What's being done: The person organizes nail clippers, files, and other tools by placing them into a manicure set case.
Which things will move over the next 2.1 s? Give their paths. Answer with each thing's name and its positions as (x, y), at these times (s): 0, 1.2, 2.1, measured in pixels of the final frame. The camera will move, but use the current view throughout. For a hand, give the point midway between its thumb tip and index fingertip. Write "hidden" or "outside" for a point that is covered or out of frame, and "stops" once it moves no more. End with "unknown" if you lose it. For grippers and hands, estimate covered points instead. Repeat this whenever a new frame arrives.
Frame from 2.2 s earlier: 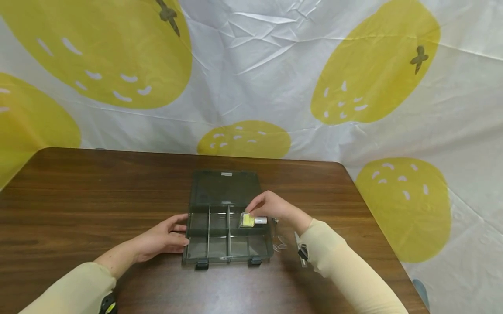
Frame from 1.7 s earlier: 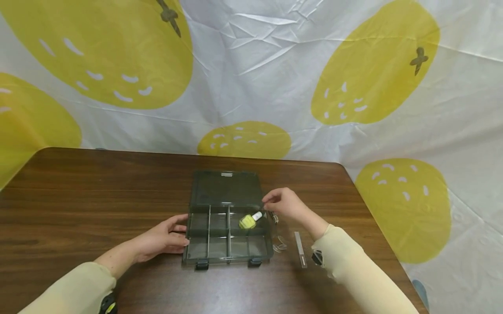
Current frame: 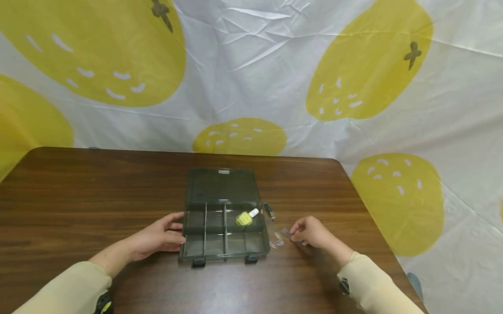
glass nail file: (297, 241) (296, 234) (278, 229)
right hand: (292, 232) (291, 226) (274, 221)

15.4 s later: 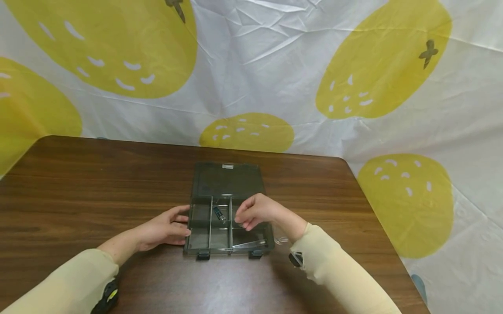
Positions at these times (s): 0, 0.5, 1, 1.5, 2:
clear artificial nail tip: (234, 222) (226, 223) (224, 226) (222, 230) (220, 233)
right hand: (240, 216) (232, 218) (230, 220) (231, 218) (256, 218)

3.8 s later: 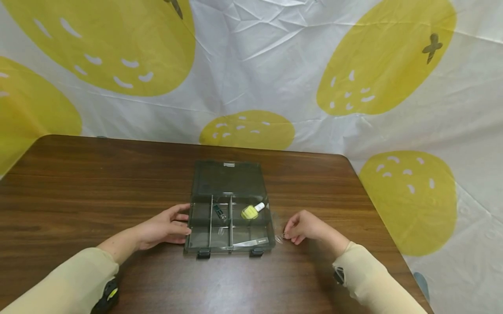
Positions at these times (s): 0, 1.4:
clear artificial nail tip: (284, 235) (261, 221)
right hand: (287, 231) (266, 218)

